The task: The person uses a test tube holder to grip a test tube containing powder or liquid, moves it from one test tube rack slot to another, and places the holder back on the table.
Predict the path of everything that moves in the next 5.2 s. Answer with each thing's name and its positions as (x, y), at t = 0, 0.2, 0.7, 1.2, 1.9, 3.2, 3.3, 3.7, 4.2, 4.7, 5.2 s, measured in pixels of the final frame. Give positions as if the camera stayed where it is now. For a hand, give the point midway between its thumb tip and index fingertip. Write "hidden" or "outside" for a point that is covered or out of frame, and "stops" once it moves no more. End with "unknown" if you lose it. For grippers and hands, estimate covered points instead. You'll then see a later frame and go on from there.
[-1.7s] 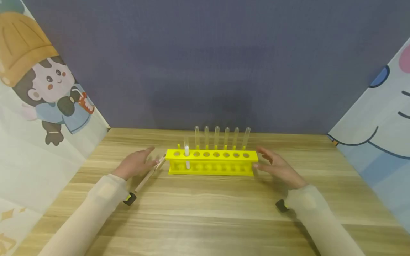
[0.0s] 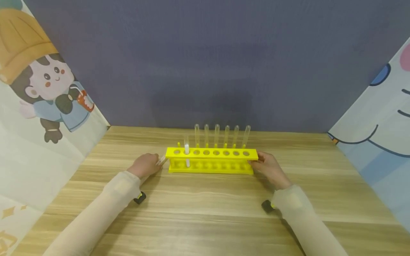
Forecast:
wooden test tube holder: (156, 165) (156, 165) (151, 155) (148, 146) (148, 139) (158, 133) (160, 133) (164, 134) (168, 135) (169, 138) (171, 140)
left hand: (159, 168) (159, 167) (152, 159) (149, 149) (147, 142) (156, 135) (158, 135) (163, 136) (167, 138) (169, 140) (170, 143)

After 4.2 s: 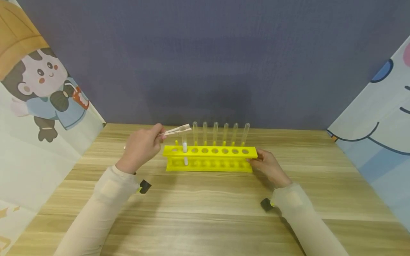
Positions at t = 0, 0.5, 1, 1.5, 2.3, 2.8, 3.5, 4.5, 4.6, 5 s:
wooden test tube holder: (165, 134) (167, 136) (168, 139) (169, 140) (170, 147) (170, 147) (168, 148) (167, 144) (167, 143) (167, 139)
left hand: (164, 136) (166, 138) (168, 141) (169, 143) (169, 149) (170, 151) (169, 152) (168, 147) (167, 146) (167, 143)

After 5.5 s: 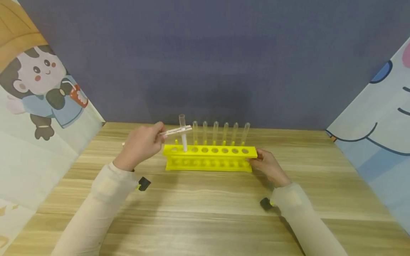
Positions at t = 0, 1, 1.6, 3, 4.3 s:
wooden test tube holder: (165, 134) (167, 127) (172, 130) (176, 142) (179, 147)
test tube with white powder: (184, 136) (187, 129) (192, 131) (194, 144) (196, 149)
left hand: (165, 136) (170, 130) (175, 132) (179, 145) (180, 150)

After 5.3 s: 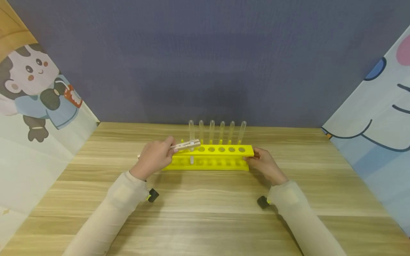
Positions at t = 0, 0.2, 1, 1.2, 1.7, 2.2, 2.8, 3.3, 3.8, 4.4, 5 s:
wooden test tube holder: (176, 147) (176, 146) (174, 143) (174, 142) (174, 139) (172, 136) (172, 134) (170, 134) (166, 135) (156, 136) (147, 140)
left hand: (177, 150) (177, 150) (175, 145) (175, 145) (174, 143) (173, 140) (172, 137) (171, 138) (167, 138) (157, 139) (149, 142)

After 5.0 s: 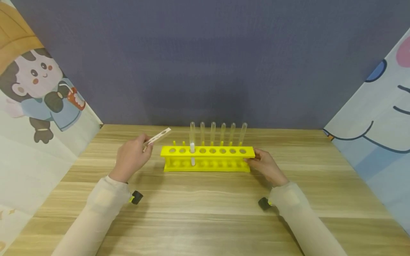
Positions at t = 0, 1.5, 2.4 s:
wooden test tube holder: (149, 142) (151, 153) (151, 160)
left hand: (151, 144) (151, 156) (151, 162)

